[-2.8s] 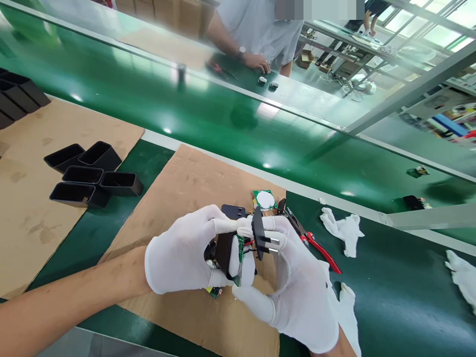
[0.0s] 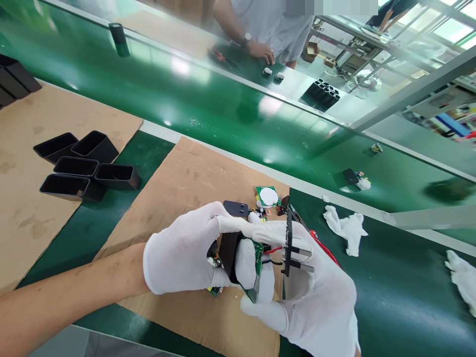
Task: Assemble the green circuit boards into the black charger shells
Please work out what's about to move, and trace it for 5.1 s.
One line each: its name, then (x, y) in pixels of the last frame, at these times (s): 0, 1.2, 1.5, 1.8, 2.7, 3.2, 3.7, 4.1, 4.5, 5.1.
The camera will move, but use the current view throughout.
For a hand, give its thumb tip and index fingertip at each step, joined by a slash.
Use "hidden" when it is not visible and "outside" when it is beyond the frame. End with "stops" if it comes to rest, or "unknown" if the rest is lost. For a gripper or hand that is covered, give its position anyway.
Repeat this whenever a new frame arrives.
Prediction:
black charger shell: (230, 256) (236, 255) (232, 257) (231, 256) (229, 256) (231, 261) outside hidden hidden outside
green circuit board with plug cap: (250, 266) (255, 269) (257, 270) (250, 267) (245, 263) (251, 266) hidden hidden hidden outside
left hand: (241, 267)/(259, 232) (245, 270)/(255, 230) (245, 273)/(257, 234) (243, 267)/(254, 231) (242, 269)/(257, 238) (252, 281)/(263, 234) (222, 345)/(290, 350) unknown

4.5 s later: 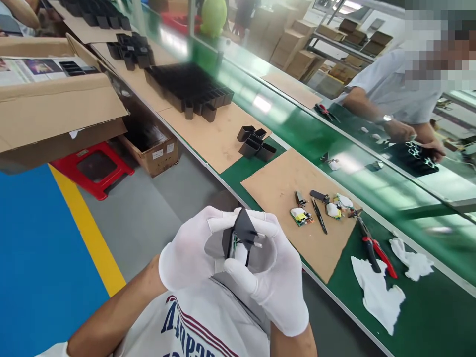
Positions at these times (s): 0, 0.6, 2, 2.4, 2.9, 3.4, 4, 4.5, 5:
black charger shell: (230, 244) (242, 198) (269, 189) (274, 189) (274, 190) (285, 187) (279, 189) (278, 187) (292, 193)
green circuit board with plug cap: (238, 250) (253, 195) (277, 188) (279, 189) (278, 190) (290, 188) (284, 190) (283, 189) hidden
left hand: (240, 257)/(242, 228) (245, 201)/(251, 184) (269, 193)/(271, 181) (263, 194)/(274, 183) (271, 193)/(271, 186) (279, 200)/(276, 181) (261, 165)/(266, 168) (268, 176)/(271, 173) (264, 171)/(265, 172)
right hand: (224, 256)/(240, 219) (249, 208)/(258, 187) (273, 191)/(279, 181) (277, 192)/(279, 183) (279, 193)/(283, 180) (290, 192)/(290, 180) (281, 194)/(286, 179) (279, 196)/(285, 186) (304, 193)/(295, 189)

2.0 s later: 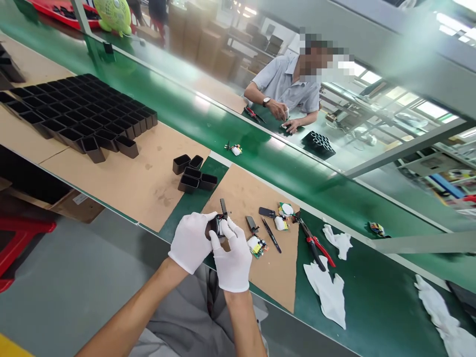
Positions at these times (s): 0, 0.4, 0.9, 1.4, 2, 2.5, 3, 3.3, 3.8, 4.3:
black charger shell: (213, 228) (219, 226) (219, 226) (228, 224) (223, 228) (221, 226) (235, 231) (260, 231) (258, 235) (225, 232)
green circuit board with plug cap: (220, 227) (224, 224) (223, 225) (233, 223) (227, 227) (226, 226) hidden hidden hidden (229, 232)
left hand: (216, 229)/(214, 214) (211, 231)/(218, 215) (218, 227)/(217, 217) (225, 239)/(219, 215) (195, 212)/(204, 207) (207, 217)/(211, 209) (202, 214)/(205, 208) (204, 216)/(204, 208) (202, 214)/(204, 209) (192, 213)/(196, 205)
right hand: (218, 231)/(221, 218) (222, 231)/(220, 221) (224, 232)/(224, 218) (233, 231)/(229, 219) (226, 232)/(227, 215) (225, 234)/(228, 222) (245, 230)/(238, 223) (274, 230)/(257, 221) (268, 239)/(262, 229) (227, 237)/(228, 222)

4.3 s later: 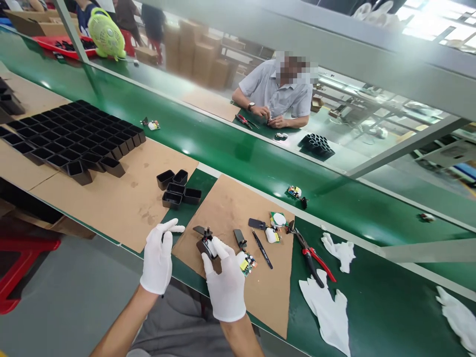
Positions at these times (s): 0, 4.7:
black charger shell: (207, 248) (185, 135)
left hand: (169, 230)/(177, 221) (249, 198)/(240, 186)
right hand: (209, 253)/(208, 237) (233, 283)/(241, 258)

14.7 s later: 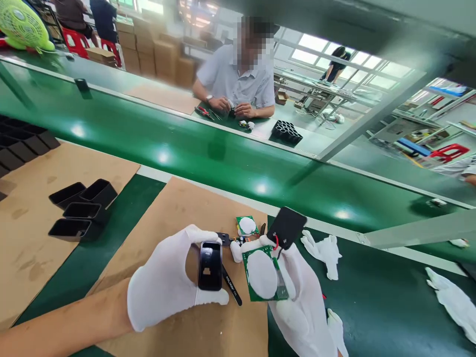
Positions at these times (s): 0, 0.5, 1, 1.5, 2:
black charger shell: (210, 266) (205, 291) (196, 262) (195, 272) (209, 287)
green circuit board with plug cap: (263, 274) (256, 272) (250, 270) (235, 325) (245, 314)
left hand: (220, 295)/(216, 243) (213, 315)/(211, 262) (196, 249)/(216, 255) (208, 294)/(221, 269) (213, 295)/(224, 250)

